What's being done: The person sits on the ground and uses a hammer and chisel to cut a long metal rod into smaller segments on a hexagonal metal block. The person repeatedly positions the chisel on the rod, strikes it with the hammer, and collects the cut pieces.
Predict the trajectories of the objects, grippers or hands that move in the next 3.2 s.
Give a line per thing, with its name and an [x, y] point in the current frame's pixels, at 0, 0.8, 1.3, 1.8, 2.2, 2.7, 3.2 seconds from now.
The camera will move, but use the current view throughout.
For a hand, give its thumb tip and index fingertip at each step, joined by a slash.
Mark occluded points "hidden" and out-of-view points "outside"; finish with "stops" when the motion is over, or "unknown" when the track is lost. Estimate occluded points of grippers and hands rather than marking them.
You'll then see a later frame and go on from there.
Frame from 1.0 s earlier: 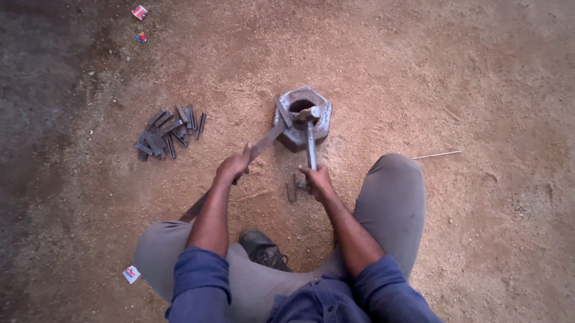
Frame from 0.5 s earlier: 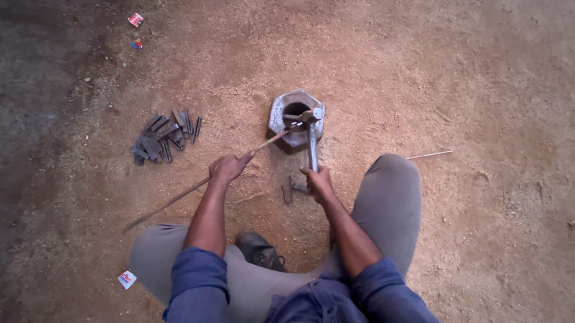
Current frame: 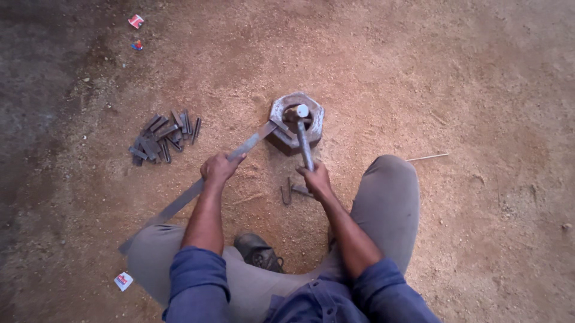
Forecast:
metal-handled hammer: [304, 138] [295, 138] [358, 91] [298, 143] [319, 139] [514, 60] [300, 149]
long flat metal bar with crosspiece: [201, 184] [200, 186] [203, 189] [198, 191] [203, 193] stops
right hand: [298, 168]/[304, 169] [293, 168]/[300, 170] [331, 131]/[336, 138] [306, 168]/[311, 173] [305, 169]/[310, 173] [410, 92]/[412, 102] [309, 164]/[315, 168]

